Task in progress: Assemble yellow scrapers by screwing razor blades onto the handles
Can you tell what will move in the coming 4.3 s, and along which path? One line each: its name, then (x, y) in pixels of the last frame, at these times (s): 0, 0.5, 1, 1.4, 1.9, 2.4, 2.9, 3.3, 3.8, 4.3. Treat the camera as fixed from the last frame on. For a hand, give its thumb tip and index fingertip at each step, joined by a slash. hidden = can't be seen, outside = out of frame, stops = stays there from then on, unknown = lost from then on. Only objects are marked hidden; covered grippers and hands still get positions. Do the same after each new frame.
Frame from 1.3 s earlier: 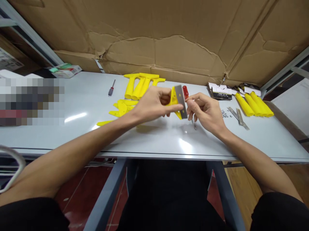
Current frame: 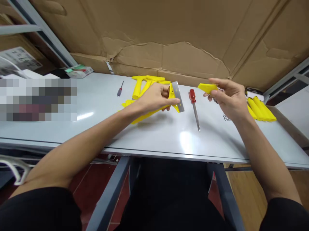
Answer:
yellow scraper handle with razor blade: (159, 107) (166, 116) (166, 116) (167, 118) (166, 115) (171, 112) (170, 108) (170, 107) (163, 106) (166, 109)
yellow blade clamp plate: (207, 88) (205, 101) (196, 115) (189, 113) (187, 111) (190, 109) (190, 104) (190, 104) (194, 120) (199, 125)
small metal screw: hidden hidden hidden hidden hidden hidden hidden (225, 101) (199, 111) (192, 115)
left hand: (181, 103)/(177, 103) (185, 114)/(180, 112) (191, 98)/(179, 112) (193, 106)/(183, 114) (187, 117)/(183, 115) (187, 114)/(181, 111) (186, 109)/(181, 114) (187, 109)/(185, 109) (180, 122)/(185, 123) (182, 125)/(189, 127)
right hand: (210, 93)/(209, 79) (203, 97)/(209, 77) (194, 110)/(188, 102) (187, 113)/(190, 105) (185, 110)/(187, 106) (188, 106)/(190, 104) (234, 113)/(231, 112) (225, 102)/(226, 102) (201, 112)/(199, 111) (194, 116)/(193, 115)

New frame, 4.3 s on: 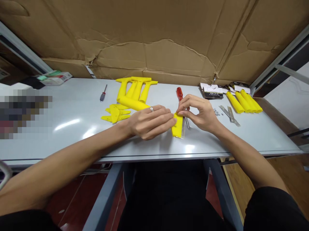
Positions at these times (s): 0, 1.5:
yellow blade clamp plate: (178, 125) (167, 104)
small metal screw: (177, 114) (164, 98)
left hand: (167, 126)/(175, 126) (169, 108)/(165, 104)
right hand: (177, 115)/(178, 114) (225, 116)/(223, 114)

